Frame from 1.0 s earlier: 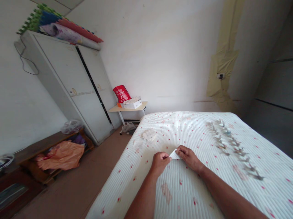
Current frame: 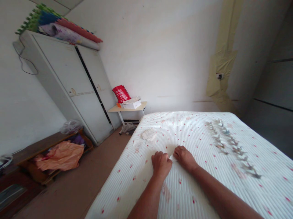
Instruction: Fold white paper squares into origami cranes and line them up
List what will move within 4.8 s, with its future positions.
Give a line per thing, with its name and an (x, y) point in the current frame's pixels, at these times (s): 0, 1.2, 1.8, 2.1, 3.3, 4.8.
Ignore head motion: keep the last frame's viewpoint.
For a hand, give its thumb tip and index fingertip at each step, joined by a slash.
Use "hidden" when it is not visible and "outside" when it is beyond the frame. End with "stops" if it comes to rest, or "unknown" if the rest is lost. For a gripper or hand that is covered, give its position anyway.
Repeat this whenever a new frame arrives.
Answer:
left hand: (167, 160)/(167, 162) (165, 161)/(167, 159) (170, 165)/(171, 168) (170, 165)/(172, 168) (170, 165)/(171, 168) (172, 160)/(170, 160)
right hand: (176, 152)/(176, 156) (175, 153)/(175, 155) (180, 150)/(179, 150) (182, 149)/(182, 151) (177, 159)/(179, 155) (182, 157)/(178, 159)

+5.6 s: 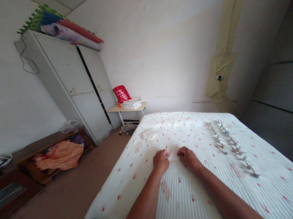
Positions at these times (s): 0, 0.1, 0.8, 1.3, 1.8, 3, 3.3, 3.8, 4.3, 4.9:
left hand: (164, 159)/(168, 157) (163, 159)/(168, 157) (163, 161)/(168, 157) (168, 161)/(169, 157) (166, 161)/(169, 159) (163, 164)/(169, 161) (165, 167)/(168, 169) (164, 161)/(164, 162) (164, 162)/(164, 162) (164, 162)/(167, 161)
right hand: (184, 158)/(179, 157) (185, 158)/(179, 157) (184, 157)/(178, 156) (183, 160)/(178, 157) (182, 161)/(179, 160) (178, 165)/(175, 168) (176, 163)/(176, 167) (173, 156)/(175, 158) stops

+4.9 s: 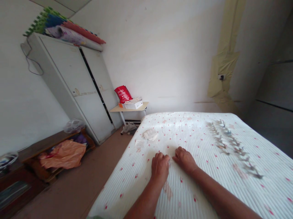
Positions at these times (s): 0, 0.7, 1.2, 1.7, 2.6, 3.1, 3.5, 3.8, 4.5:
right hand: (176, 157)/(177, 157) (175, 161)/(177, 156) (183, 157)/(179, 155) (179, 159)/(175, 160) (179, 160)/(175, 162) stops

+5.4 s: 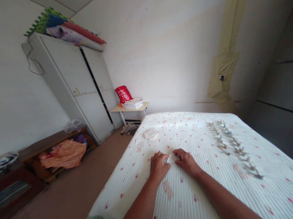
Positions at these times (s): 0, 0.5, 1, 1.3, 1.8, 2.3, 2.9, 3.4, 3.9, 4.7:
left hand: (168, 165)/(168, 157) (168, 165)/(169, 157) (168, 165)/(170, 159) (167, 165)/(170, 160) (170, 167)/(173, 159) (167, 164)/(172, 156) (170, 166)/(175, 162) (171, 166)/(175, 163) (170, 164)/(174, 163) (170, 159)/(164, 145)
right hand: (180, 161)/(173, 154) (180, 161)/(173, 153) (180, 162)/(174, 157) (180, 162)/(174, 157) (180, 160)/(176, 160) (183, 160)/(180, 159) (184, 162)/(183, 166) (184, 164)/(185, 168) (183, 164)/(181, 165) (177, 160)/(179, 163)

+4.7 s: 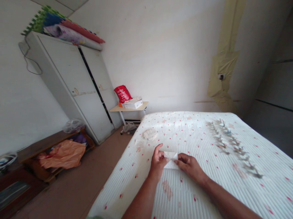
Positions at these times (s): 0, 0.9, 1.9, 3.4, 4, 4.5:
small white folded paper: (171, 159) (177, 162) (176, 158) stops
left hand: (169, 159)/(163, 145) (177, 171)/(177, 164) (171, 157)/(171, 156) (170, 158)/(172, 158) (171, 159)/(172, 158) (172, 161)/(172, 158)
right hand: (176, 160)/(178, 163) (184, 159)/(182, 161) (181, 155)/(183, 159) (182, 155)/(179, 154) (180, 157)/(180, 158) (181, 159)/(179, 156)

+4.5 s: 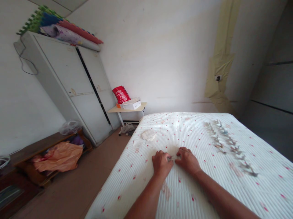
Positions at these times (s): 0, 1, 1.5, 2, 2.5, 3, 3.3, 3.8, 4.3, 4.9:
left hand: (171, 161)/(170, 159) (170, 162)/(170, 158) (171, 163)/(170, 156) (170, 164)/(172, 156) (169, 164)/(176, 154) (168, 164)/(175, 157) (170, 163)/(175, 162) (171, 164)/(173, 165) (167, 157)/(169, 151) (168, 159)/(170, 152)
right hand: (180, 159)/(178, 157) (184, 159)/(178, 154) (181, 160)/(176, 153) (179, 157)/(178, 160) (181, 157)/(178, 159) (183, 157)/(179, 158) (184, 156)/(180, 158) (180, 161)/(180, 165) (178, 154)/(177, 157) (179, 155)/(177, 153)

